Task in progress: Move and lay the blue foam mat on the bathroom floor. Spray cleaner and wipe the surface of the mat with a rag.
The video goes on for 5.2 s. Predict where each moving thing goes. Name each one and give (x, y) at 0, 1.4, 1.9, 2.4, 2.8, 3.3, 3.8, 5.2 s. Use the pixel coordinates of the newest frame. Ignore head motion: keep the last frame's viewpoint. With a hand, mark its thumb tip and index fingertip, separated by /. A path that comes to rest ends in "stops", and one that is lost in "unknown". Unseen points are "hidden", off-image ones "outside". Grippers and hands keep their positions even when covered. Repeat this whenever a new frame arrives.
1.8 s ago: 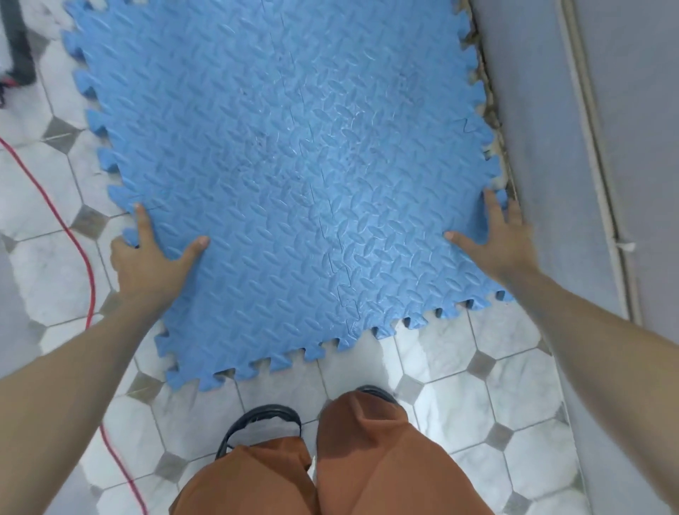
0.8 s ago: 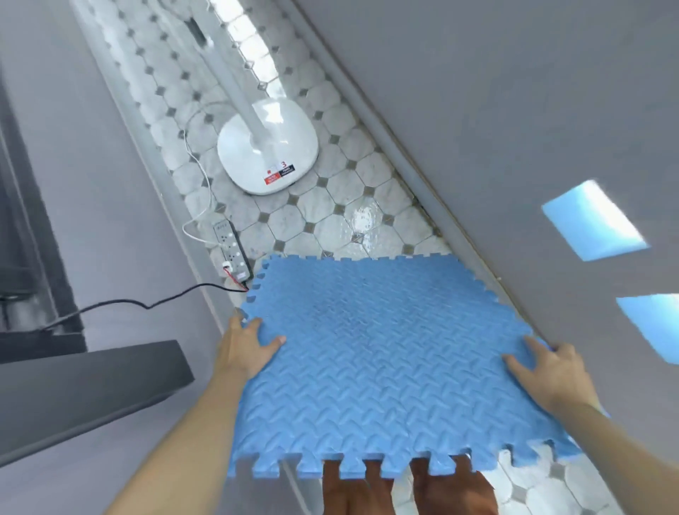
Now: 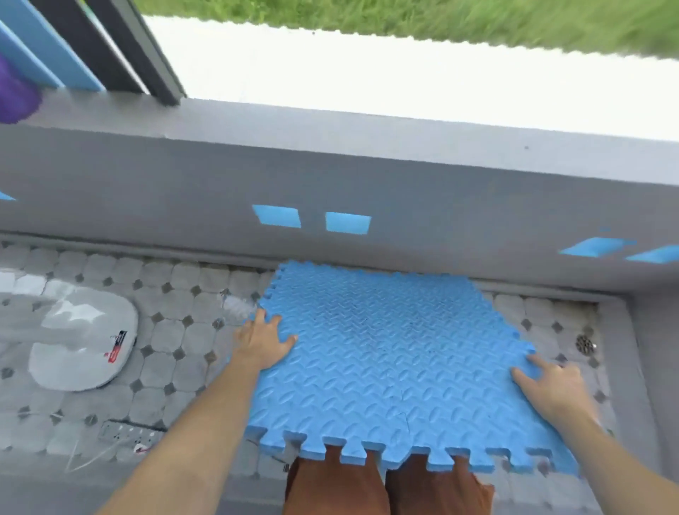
blue foam mat: (390, 345) (559, 417) (529, 392) (517, 379) (527, 388) stops
dark blue rag: hidden hidden hidden hidden hidden outside outside (546, 327)
orange spray bottle: hidden hidden hidden hidden hidden outside outside (523, 403)
left hand: (298, 336)/(278, 318) (608, 349)/(609, 328) (554, 353)/(559, 333) (515, 343)/(533, 330) (550, 369)/(576, 362) outside outside (550, 321)/(552, 325)
right hand: (514, 367)/(531, 359) outside (570, 482)/(575, 496) (527, 450)/(527, 464) (555, 447)/(572, 472) outside outside (565, 391)/(559, 392)

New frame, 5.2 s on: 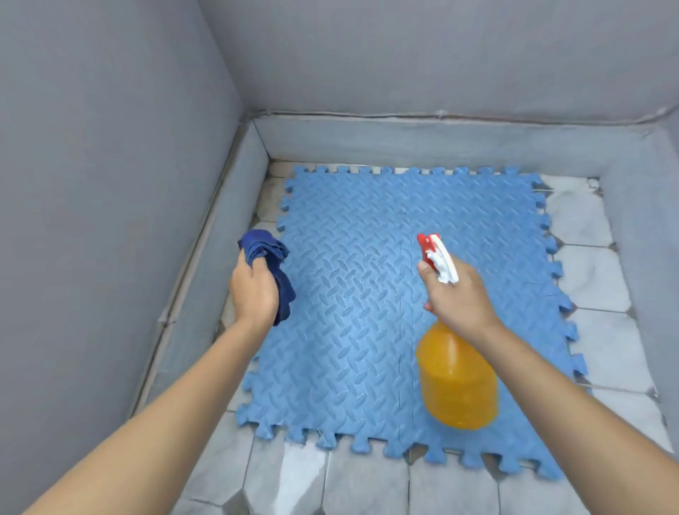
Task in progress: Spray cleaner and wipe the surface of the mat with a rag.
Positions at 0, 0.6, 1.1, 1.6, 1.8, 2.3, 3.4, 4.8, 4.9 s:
dark blue rag: (269, 271) (285, 284) (283, 292) (292, 297) (292, 296) (294, 296) (291, 298) (348, 307) (348, 306)
orange spray bottle: (455, 366) (438, 367) (436, 385) (476, 405) (486, 405) (490, 411) outside (527, 514) outside
left hand: (254, 261)/(265, 256) (293, 278)/(293, 261) (295, 289)/(297, 280) (312, 309)/(307, 284) (315, 311)/(306, 284) (316, 314)/(308, 285) (304, 298)/(296, 281) (367, 337)/(371, 301) (366, 337)/(371, 301)
right hand: (419, 265)/(422, 277) (386, 269)/(404, 290) (372, 290)/(384, 300) (476, 292)/(476, 319) (494, 294)/(496, 319) (460, 308)/(469, 327) (462, 451)/(483, 475) (547, 411)/(545, 425) (585, 430)/(573, 437)

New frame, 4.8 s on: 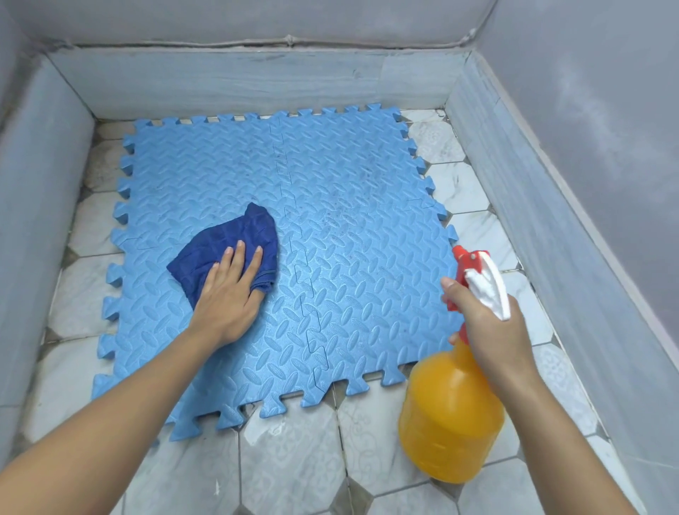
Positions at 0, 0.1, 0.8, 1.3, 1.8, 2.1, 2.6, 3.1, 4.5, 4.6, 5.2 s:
dark blue rag: (228, 257) (228, 256) (228, 253) (228, 253) (227, 253) (223, 261) (170, 212) (192, 150) (195, 189) (245, 216) (188, 324)
orange spray bottle: (454, 404) (461, 411) (542, 410) (549, 333) (561, 333) stops
left hand: (259, 285)/(257, 247) (259, 286)/(256, 247) (245, 279)/(242, 244) unknown
right hand: (444, 278)/(447, 298) (479, 286)/(471, 299) (614, 311)/(602, 321) (631, 287)/outside (470, 255)/(560, 193) (327, 280)/(348, 224) (308, 226)/(323, 191) (308, 224)/(324, 193) (317, 220)/(325, 196) (318, 219)/(325, 196) (324, 215)/(327, 193)

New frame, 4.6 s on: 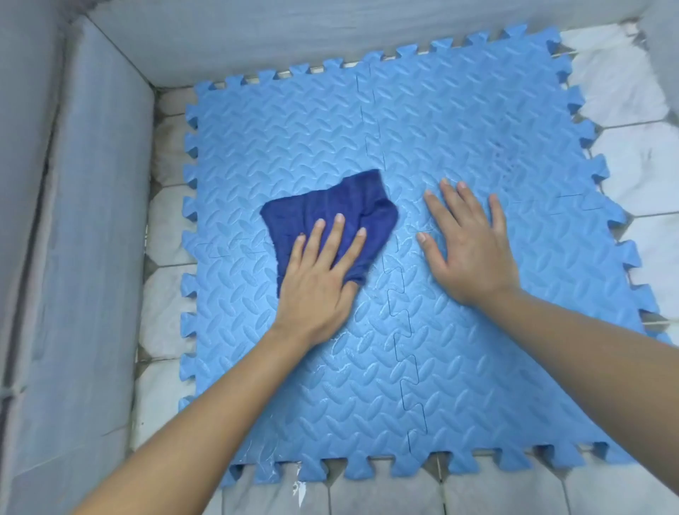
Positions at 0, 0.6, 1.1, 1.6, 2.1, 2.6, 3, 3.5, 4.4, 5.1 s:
dark blue rag: (329, 226) (267, 371) (360, 346) (489, 217) (555, 106) (486, 52) (484, 219) (481, 291) (281, 352) (575, 281)
left hand: (350, 277)/(355, 232) (271, 427)/(282, 362) (372, 402)/(392, 340) (482, 262)/(502, 220) (538, 160)/(559, 123) (474, 73)/(474, 42) (429, 273)/(466, 233) (437, 332)/(468, 283) (309, 361)/(302, 305) (547, 304)/(567, 261)
right hand: (425, 231)/(435, 193) (433, 225)/(438, 189) (443, 231)/(440, 197) (558, 231)/(574, 199) (558, 235)/(571, 200) (558, 232)/(569, 198) (559, 233)/(571, 200) (558, 233)/(571, 199) (619, 386)/(629, 343) (641, 374)/(644, 329)

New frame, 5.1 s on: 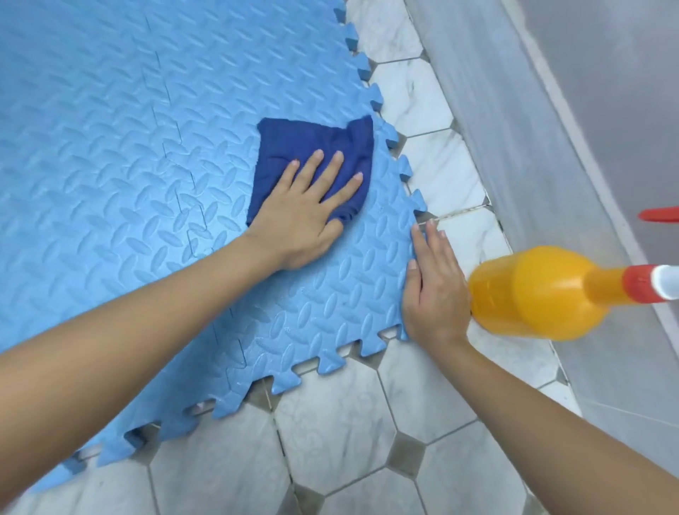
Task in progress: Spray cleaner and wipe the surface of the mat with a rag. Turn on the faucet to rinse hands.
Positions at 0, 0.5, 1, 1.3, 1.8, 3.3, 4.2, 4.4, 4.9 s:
dark blue rag: (312, 168) (354, 179) (241, 270) (20, 238) (94, 231) (142, 177) stops
left hand: (339, 217)/(354, 177) (375, 219)/(388, 183) (245, 329)/(267, 275) (62, 274)/(33, 227) (82, 276)/(60, 223) unknown
right hand: (418, 260)/(418, 225) (419, 263)/(420, 226) (422, 266)/(420, 227) (419, 265)/(421, 226) (426, 273)/(430, 240) unknown

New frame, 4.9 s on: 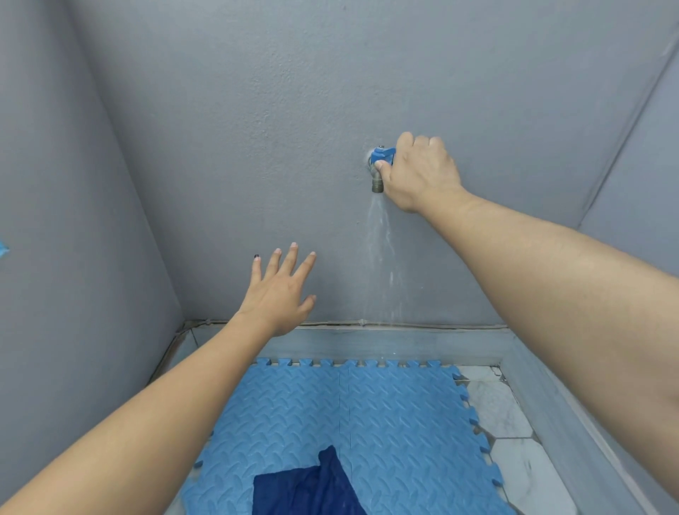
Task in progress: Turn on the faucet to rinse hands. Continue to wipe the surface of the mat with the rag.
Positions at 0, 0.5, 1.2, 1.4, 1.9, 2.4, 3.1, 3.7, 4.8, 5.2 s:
dark blue rag: (310, 490) (310, 490) (297, 514) (247, 485) (369, 433) (298, 398) (312, 388) (215, 441) outside outside
left hand: (314, 291)/(311, 247) (303, 312)/(300, 264) outside/(331, 486) (291, 462)/(254, 444) (401, 445)/(389, 408) (331, 393)/(305, 380) (343, 393)/(331, 376) (240, 450)/(228, 434) outside outside
right hand: (380, 157)/(407, 150) (377, 163)/(405, 156) (429, 514)/(443, 480) (429, 514)/(443, 477) (430, 514)/(443, 478) (430, 513)/(443, 478) (444, 510)/(452, 480) (446, 509)/(452, 480) outside outside

